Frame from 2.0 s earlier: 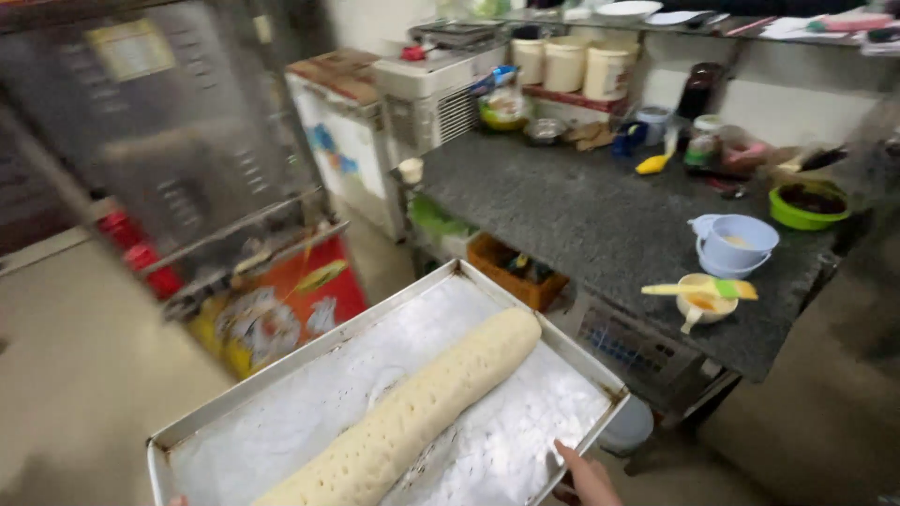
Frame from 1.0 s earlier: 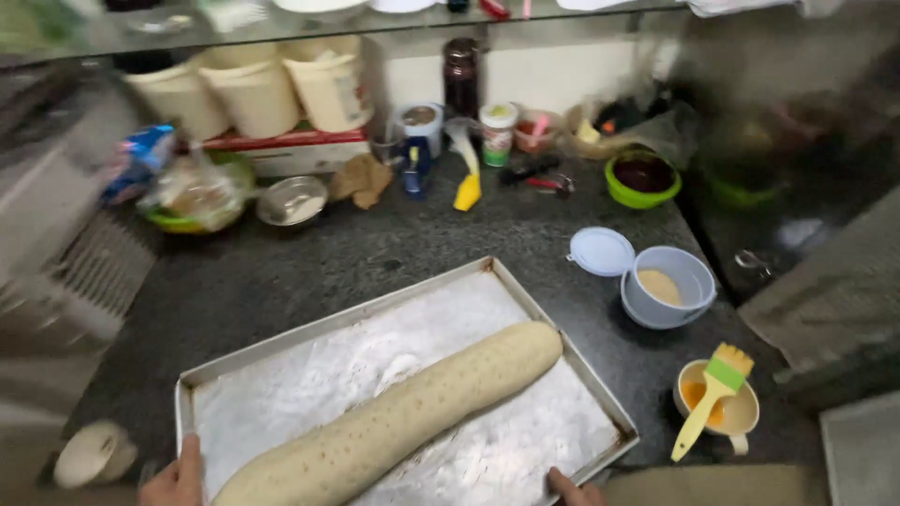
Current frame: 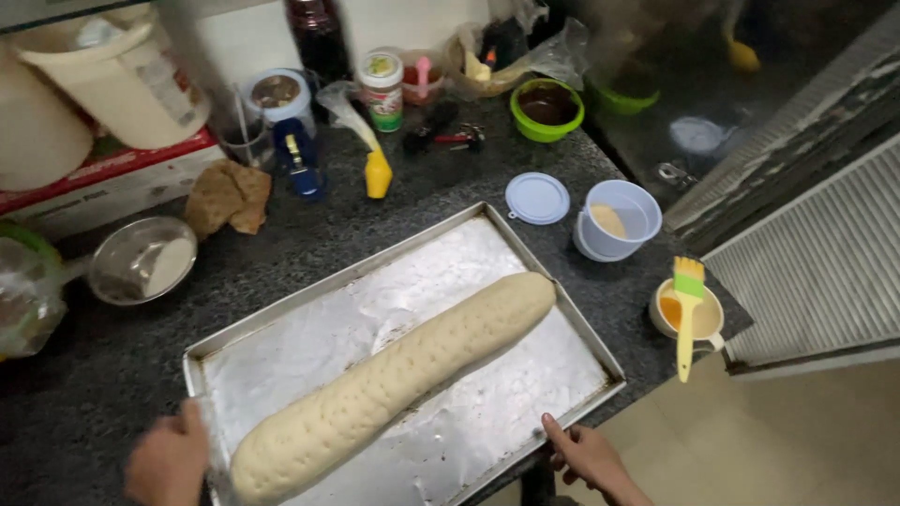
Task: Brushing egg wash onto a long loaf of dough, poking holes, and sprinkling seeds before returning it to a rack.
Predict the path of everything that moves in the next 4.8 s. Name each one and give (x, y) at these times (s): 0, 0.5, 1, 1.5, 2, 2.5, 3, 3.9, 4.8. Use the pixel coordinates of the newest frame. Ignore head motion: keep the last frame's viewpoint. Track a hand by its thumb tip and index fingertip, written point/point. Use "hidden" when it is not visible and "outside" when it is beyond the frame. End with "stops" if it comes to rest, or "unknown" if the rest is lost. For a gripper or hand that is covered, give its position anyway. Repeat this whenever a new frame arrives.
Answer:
cream cup of egg wash: (686, 312) (686, 312) (682, 307) (666, 282) (646, 295) (609, 304) (625, 277) (628, 272) (628, 286)
yellow and green pastry brush: (686, 315) (686, 315) (679, 317) (658, 248) (587, 281) (590, 292) (481, 242) (397, 301) (433, 310)
left hand: (188, 402)/(183, 434) (578, 327)/(598, 304) (680, 316)/(676, 316) (671, 249)/(658, 253) (600, 286)/(586, 298) (581, 287)/(578, 285) (493, 241)/(496, 245) (420, 306)/(424, 318) (437, 314)/(436, 324)
right hand: (547, 411)/(555, 458) (711, 341)/(709, 351) (675, 338)/(675, 358) (662, 311)/(664, 328) (638, 320)/(653, 335) (615, 331)/(623, 349) (648, 302)/(664, 325) (644, 298)/(664, 319) (645, 308)/(664, 329)

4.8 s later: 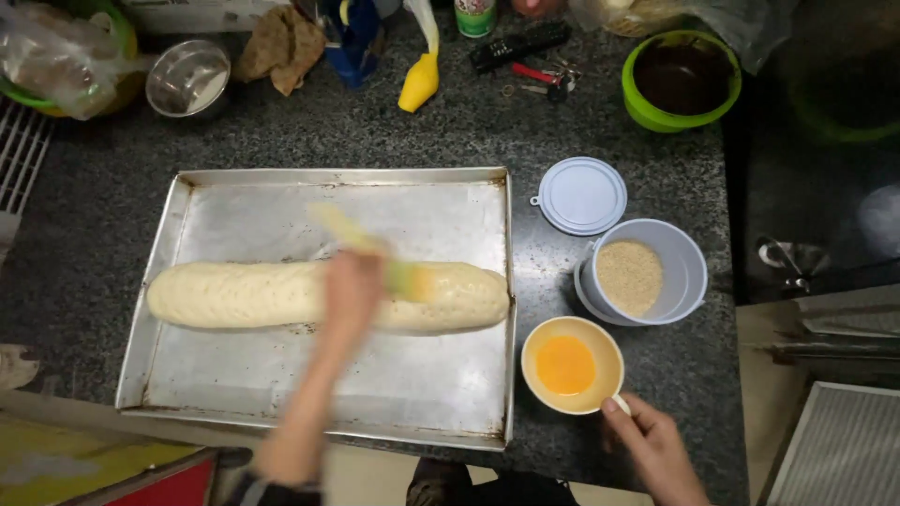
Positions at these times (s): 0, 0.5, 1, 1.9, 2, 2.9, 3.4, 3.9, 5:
cream cup of egg wash: (572, 365) (571, 358) (571, 362) (549, 352) (541, 355) (577, 365) (585, 364) (586, 365) (562, 362)
yellow and green pastry brush: (373, 256) (428, 259) (491, 268) (501, 313) (506, 314) (438, 288) (403, 296) (389, 294) (363, 286)
left hand: (375, 262)/(374, 270) (417, 267)/(421, 285) (481, 285)/(480, 289) (520, 326)/(520, 321) (523, 328)/(514, 326) (456, 287)/(462, 288) (414, 316)/(417, 292) (389, 316)/(393, 293) (367, 307)/(359, 286)
right hand: (605, 399)/(608, 435) (609, 397)/(611, 430) (605, 395)/(612, 427) (584, 393)/(584, 418) (577, 398)/(572, 415) (610, 405)/(612, 436) (621, 404)/(625, 435) (619, 398)/(625, 437) (595, 403)/(591, 427)

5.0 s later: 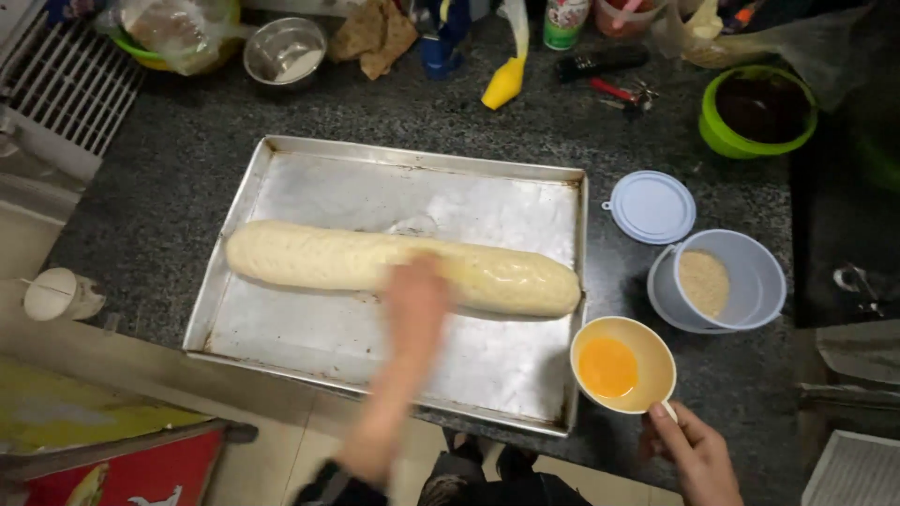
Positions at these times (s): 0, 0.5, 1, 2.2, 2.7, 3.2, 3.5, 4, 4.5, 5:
cream cup of egg wash: (623, 364) (583, 372) (610, 369) (590, 376) (638, 386) (645, 391) (656, 379) (670, 362) (659, 348) (664, 338)
yellow and green pastry brush: (440, 266) (294, 225) (393, 239) (586, 337) (483, 344) (419, 348) (484, 339) (440, 327) (449, 340) (436, 321)
left hand: (441, 287)/(436, 266) (308, 231)/(315, 231) (399, 244)/(402, 246) (602, 345)/(576, 358) (509, 337)/(513, 327) (433, 341)/(439, 351) (487, 342)/(470, 339) (448, 332)/(440, 322) (457, 345)/(447, 342) (441, 323)/(439, 328)
right hand: (656, 407)/(649, 430) (616, 411)/(613, 440) (644, 410)/(643, 438) (630, 411)/(634, 438) (675, 424)/(677, 452) (686, 427)/(687, 458) (700, 418)/(697, 449) (714, 402)/(703, 435) (700, 388)/(691, 424) (698, 380)/(681, 393)

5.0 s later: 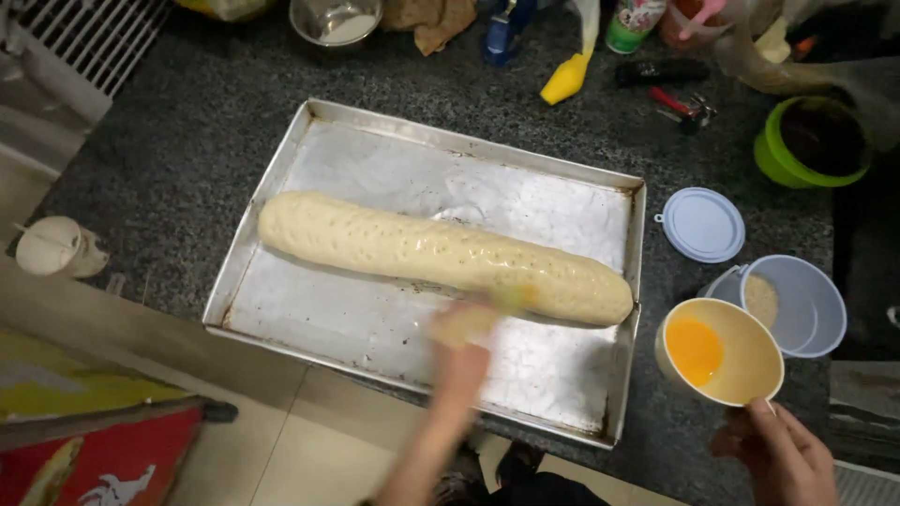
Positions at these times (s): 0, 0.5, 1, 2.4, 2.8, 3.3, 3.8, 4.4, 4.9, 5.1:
cream cup of egg wash: (719, 353) (698, 368) (667, 332) (582, 270) (636, 267) (669, 268) (736, 264) (695, 264) (665, 268) (658, 273)
yellow and green pastry brush: (485, 312) (569, 332) (538, 302) (607, 219) (503, 140) (420, 164) (489, 182) (330, 147) (312, 150) (434, 186)
left hand: (491, 315)/(487, 319) (571, 322)/(586, 312) (512, 308)/(534, 284) (613, 214)/(604, 208) (521, 148)/(516, 165) (444, 163)/(431, 183) (495, 182)/(489, 202) (357, 153)/(349, 172) (330, 157)/(326, 171) (402, 204)/(406, 206)
right hand: (754, 399)/(732, 410) (726, 413)/(705, 422) (702, 370)/(700, 408) (619, 304)/(640, 330) (669, 303)/(662, 319) (700, 304)/(688, 330) (764, 305)/(743, 320) (727, 302)/(712, 324) (692, 308)/(675, 330) (686, 315)/(666, 320)

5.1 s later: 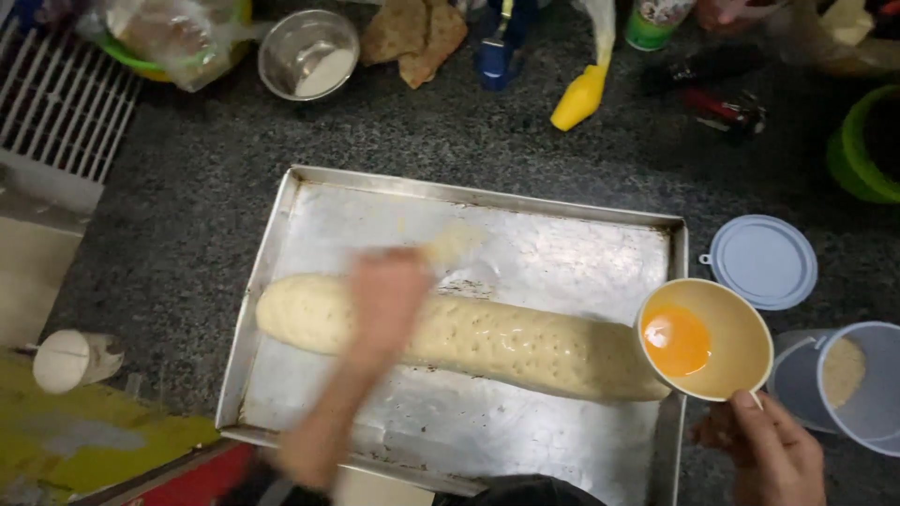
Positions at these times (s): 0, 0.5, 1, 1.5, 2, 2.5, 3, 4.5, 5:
cream cup of egg wash: (705, 339) (674, 355) (656, 377) (606, 418) (560, 471) (491, 431) (523, 374) (593, 373) (611, 372)
yellow and green pastry brush: (436, 253) (297, 258) (258, 278) (535, 416) (555, 466) (455, 465) (359, 234) (426, 249) (309, 213)
left hand: (404, 280)/(408, 280) (314, 268)/(313, 281) (281, 283)/(284, 294) (575, 430)/(579, 421) (574, 484)/(556, 476) (465, 452)/(460, 435) (364, 229)/(372, 239) (404, 260)/(418, 262) (307, 238)/(310, 243)
right hand: (742, 397)/(717, 396) (710, 412)/(689, 433) (691, 437)/(672, 458) (651, 473)/(646, 495) outside (537, 473)/(554, 501) (553, 423)/(540, 451) (619, 427)/(599, 441) (641, 424)/(617, 447)

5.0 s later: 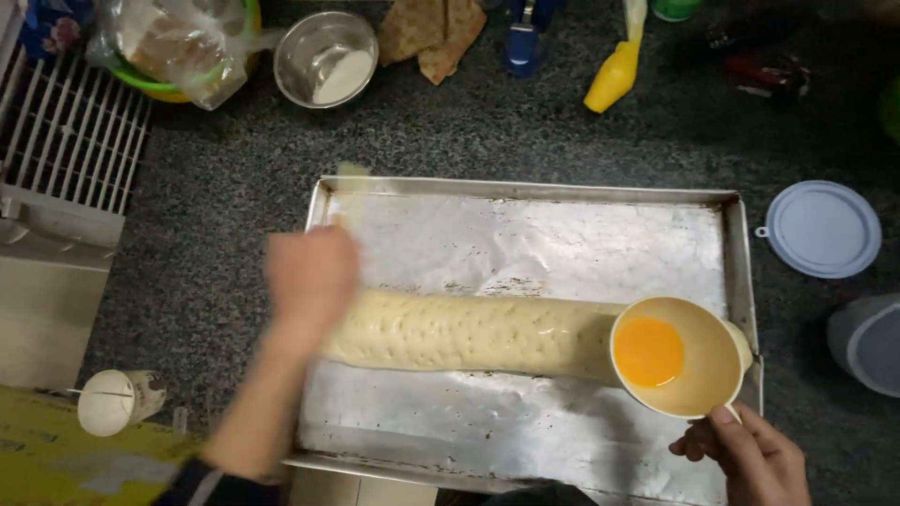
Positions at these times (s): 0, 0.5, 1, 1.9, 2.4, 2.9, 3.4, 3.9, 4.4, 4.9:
cream cup of egg wash: (676, 357) (697, 370) (712, 391) (639, 408) (618, 434) (597, 389) (598, 366) (629, 368) (686, 381) (719, 399)
yellow and green pastry brush: (345, 225) (326, 248) (552, 270) (664, 436) (623, 432) (339, 356) (312, 340) (314, 333) (315, 325) (270, 322)
left hand: (345, 251)/(347, 255) (343, 244)/(340, 268) (543, 275)/(545, 303) (705, 458)/(680, 450) (649, 446)/(616, 439) (379, 353)/(390, 343) (329, 353)/(333, 335) (347, 337)/(361, 332) (344, 329)/(348, 319) (296, 321)/(301, 340)
right hand: (717, 407)/(694, 433) (740, 425)/(722, 450) (756, 444)/(733, 457) (695, 459)/(696, 493) (673, 481)/(672, 502) (645, 439)/(648, 471) (641, 417)/(630, 440) (670, 422)/(652, 435) (731, 431)/(710, 449) (762, 454)/(752, 477)

